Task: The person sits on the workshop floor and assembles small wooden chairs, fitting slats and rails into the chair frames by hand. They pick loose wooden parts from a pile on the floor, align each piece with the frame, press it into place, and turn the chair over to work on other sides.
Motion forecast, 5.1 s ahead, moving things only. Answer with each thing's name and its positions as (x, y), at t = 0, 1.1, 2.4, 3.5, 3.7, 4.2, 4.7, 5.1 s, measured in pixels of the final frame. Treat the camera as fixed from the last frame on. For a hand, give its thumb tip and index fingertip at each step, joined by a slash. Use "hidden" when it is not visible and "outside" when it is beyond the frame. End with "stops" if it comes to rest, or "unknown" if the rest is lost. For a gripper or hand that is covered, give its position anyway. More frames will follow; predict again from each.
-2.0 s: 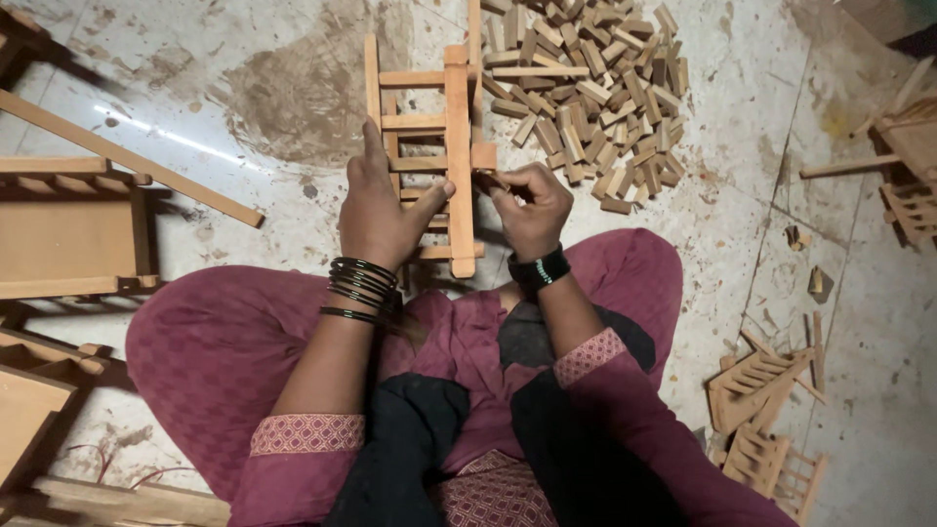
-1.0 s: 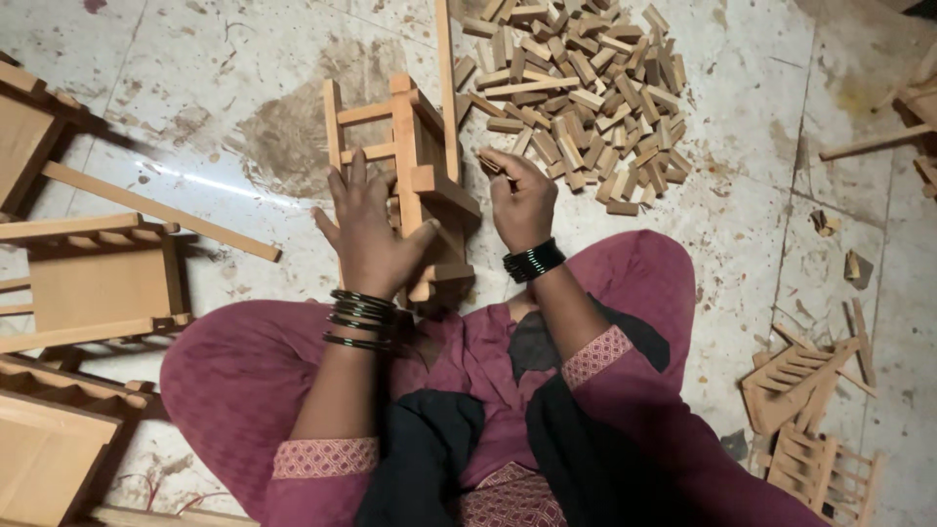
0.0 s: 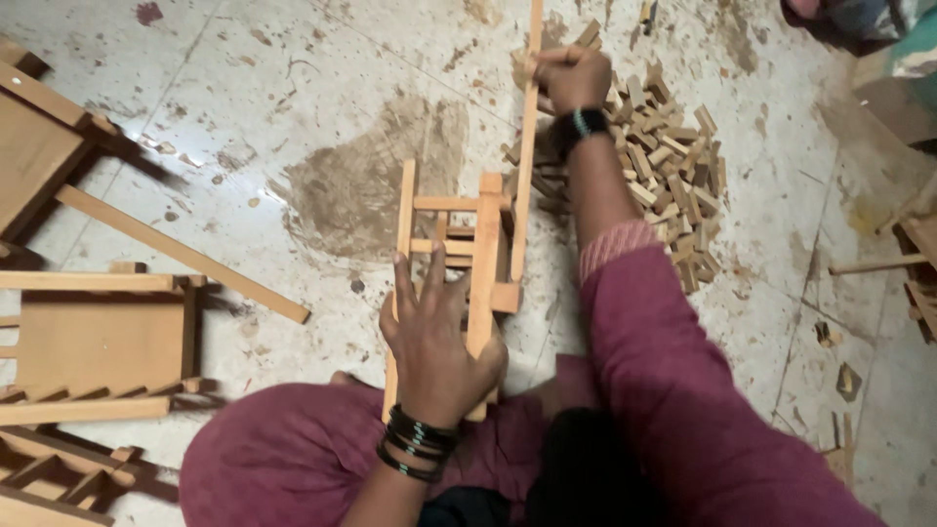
small wooden frame with slatted sides and a long pole: (466, 278) (460, 265) (464, 249) (527, 290) (516, 293) (509, 276) stops
small folded piece of sandpaper: (533, 64) (522, 218) (478, 361) (569, 220) (547, 221) (540, 270) (487, 355) (498, 387)
left hand: (491, 338)/(467, 276) (489, 314)/(459, 259) (467, 274)/(438, 228) (513, 304)/(501, 259) (502, 299)/(486, 256) (493, 296)/(476, 251) (476, 297)/(462, 255) (471, 298)/(459, 256)
right hand: (527, 57)/(533, 53) (520, 224)/(528, 214) (500, 349)/(500, 341) (562, 224)/(563, 218) (544, 230)/(543, 223) (529, 275)/(528, 269) (516, 339)/(511, 332) (532, 378)/(524, 370)

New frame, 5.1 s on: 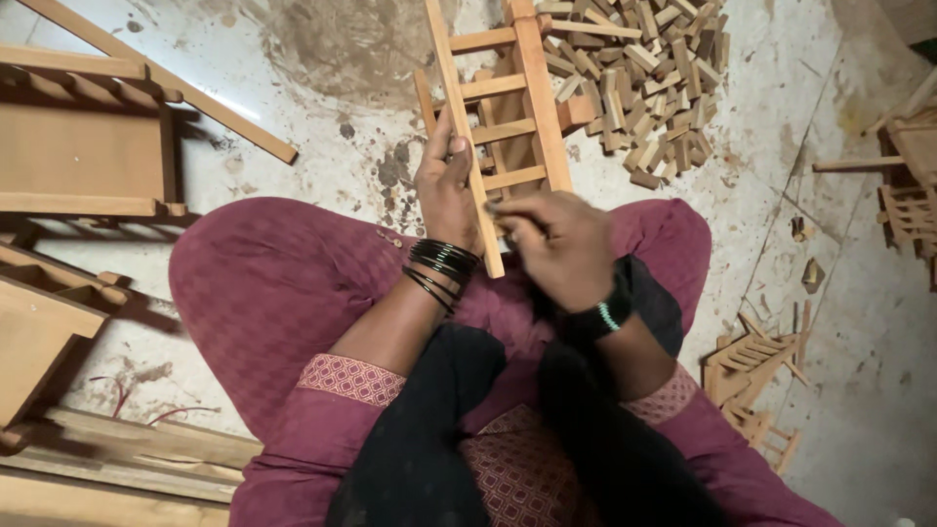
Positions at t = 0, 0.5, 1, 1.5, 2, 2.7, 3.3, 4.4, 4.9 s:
small wooden frame with slatted sides and a long pole: (501, 124) (523, 125) (553, 142) (528, 129) (483, 109) (507, 96) (518, 91) stops
small folded piece of sandpaper: (495, 214) (563, 182) (625, 153) (598, 161) (610, 83) (530, 32) (616, 26) hidden (573, 116)
left hand: (467, 141)/(454, 101) (469, 124)/(474, 102) (443, 79)/(432, 64) (497, 144)/(495, 100) (484, 131)/(432, 65) (524, 146)/(476, 64) (524, 148)/(467, 61) (518, 144)/(463, 71) (518, 138)/(466, 72)
right hand: (529, 206)/(521, 194) (566, 192)/(550, 162) (602, 164)/(635, 99) (593, 158)/(597, 124) (603, 84)/(610, 50) (541, 50)/(537, 26) (619, 30)/(625, 25) (556, 91)/(549, 76) (571, 132)/(565, 116)

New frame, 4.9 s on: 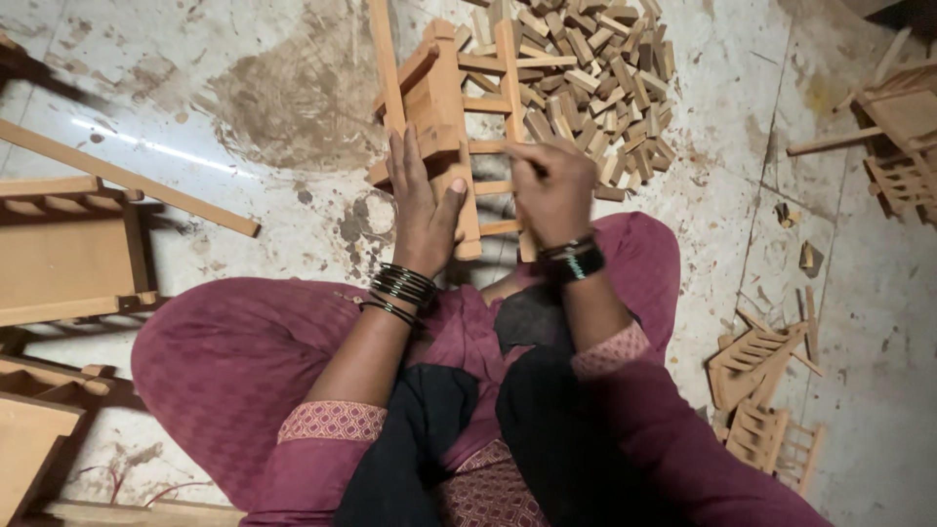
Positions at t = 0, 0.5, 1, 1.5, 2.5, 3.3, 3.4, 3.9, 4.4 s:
small wooden frame with slatted sides and a long pole: (454, 138) (448, 129) (451, 138) (455, 140) (461, 158) stops
small folded piece of sandpaper: (512, 152) (482, 199) (491, 232) (461, 253) (506, 252) (490, 267) (508, 258) (492, 262) (503, 262)
right hand: (513, 168)/(505, 154) (505, 201)/(499, 186) (501, 241)/(497, 231) (478, 263)/(470, 251) (503, 254)/(482, 242) (496, 260)/(482, 248) (499, 256)/(482, 245) (503, 256)/(485, 246) (512, 256)/(485, 244)

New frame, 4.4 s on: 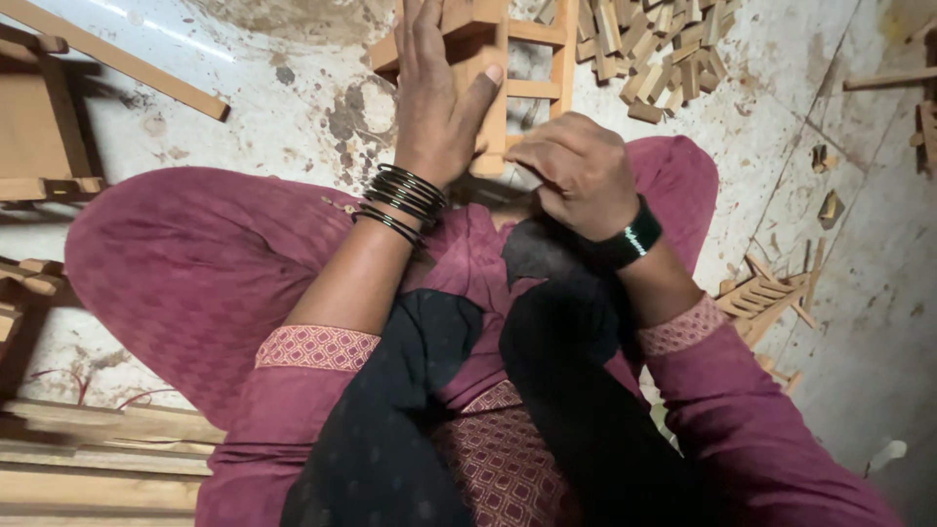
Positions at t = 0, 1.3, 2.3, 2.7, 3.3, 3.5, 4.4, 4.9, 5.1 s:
small wooden frame with slatted sides and a long pole: (492, 44) (499, 57) (500, 44) (498, 40) (478, 1) outside (447, 35) (460, 29) (514, 41)
small folded piece of sandpaper: (526, 174) (541, 170) (503, 178) (522, 189) (561, 126) (532, 137) (545, 175) (568, 161) (558, 176)
left hand: (495, 72)/outside (510, 78)/(446, 8) (509, 78)/outside (507, 76)/outside (469, 62)/outside (457, 60)/(424, 36) (458, 113)/(477, 125) (456, 115)/(460, 122) (472, 130)/(477, 136)
right hand: (535, 169)/(508, 150) (539, 166)/(531, 161) (527, 192)/(513, 162) (542, 181)/(526, 166) (541, 111)/(544, 105) (529, 132)/(525, 119) (551, 172)/(534, 155) (574, 170)/(554, 139) (581, 179)/(567, 147)

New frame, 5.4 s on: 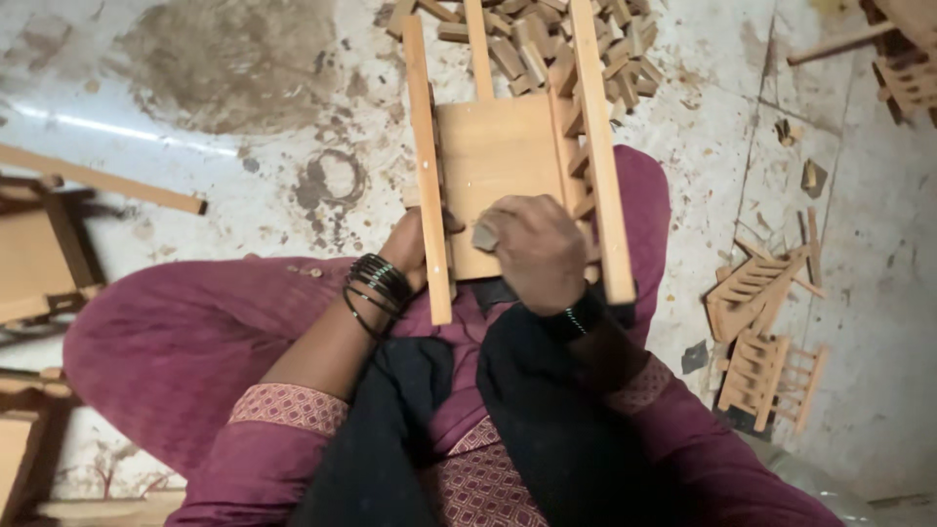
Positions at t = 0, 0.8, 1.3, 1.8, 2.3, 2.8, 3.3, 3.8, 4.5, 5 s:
small wooden frame with slatted sides and a long pole: (502, 179) (496, 205) (491, 210) (462, 187) (467, 195) (463, 189) (479, 177) (497, 183) (496, 182) (492, 198)
small folded piece of sandpaper: (486, 234) (477, 233) (498, 175) (428, 121) (464, 118) (443, 181) hidden hidden hidden hidden
left hand: (451, 217)/(457, 227) (396, 136)/(408, 142) (413, 152)/(397, 126) (400, 150)/(358, 115) (411, 165)/(363, 121) (397, 142)/(360, 116) (395, 117)/(363, 107) (373, 116)/(392, 126) (371, 83)/(402, 124) (383, 83)/(406, 126)
right hand: (507, 237)/(489, 221) (495, 228)/(475, 217) (517, 188)/(500, 157) (436, 159)/(424, 116) (481, 170)/(475, 110) (436, 237)/(435, 171) (482, 165)/(479, 132) (492, 146)/(489, 121) (467, 129)/(476, 117) (485, 98)/(493, 87)

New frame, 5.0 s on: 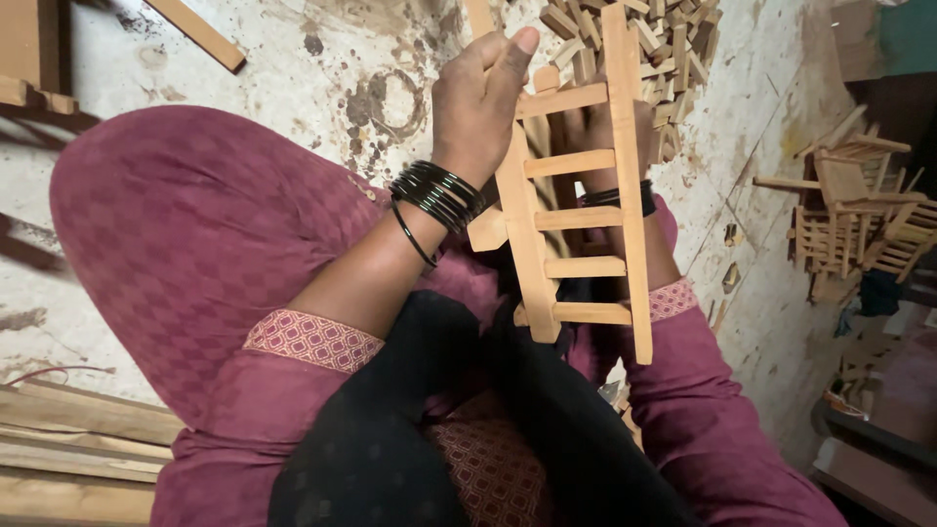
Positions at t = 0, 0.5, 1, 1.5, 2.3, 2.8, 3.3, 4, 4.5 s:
small wooden frame with slatted sides and a long pole: (564, 193) (566, 193) (564, 195) (547, 193) (540, 201) (511, 156) (507, 161) (486, 105) (498, 168)
small folded piece of sandpaper: hidden hidden hidden hidden hidden hidden (632, 32) (491, 289) (580, 158)
left hand: (526, 36)/(508, 87) (518, 42)/(504, 89) (512, 47)/(494, 94) (496, 40)/(485, 92) (491, 69)/(520, 46) (441, 48)/(461, 1) (458, 52)/(487, 26) outside (469, 39)/(485, 8)
right hand: (567, 96)/(577, 89) (561, 184)/(563, 173) (550, 172)/(548, 161) (551, 131)/(546, 118) (509, 249)/(504, 222) (523, 278)/(524, 254) (639, 82)/(630, 61) (517, 317)/(497, 312) (585, 178)/(581, 157)

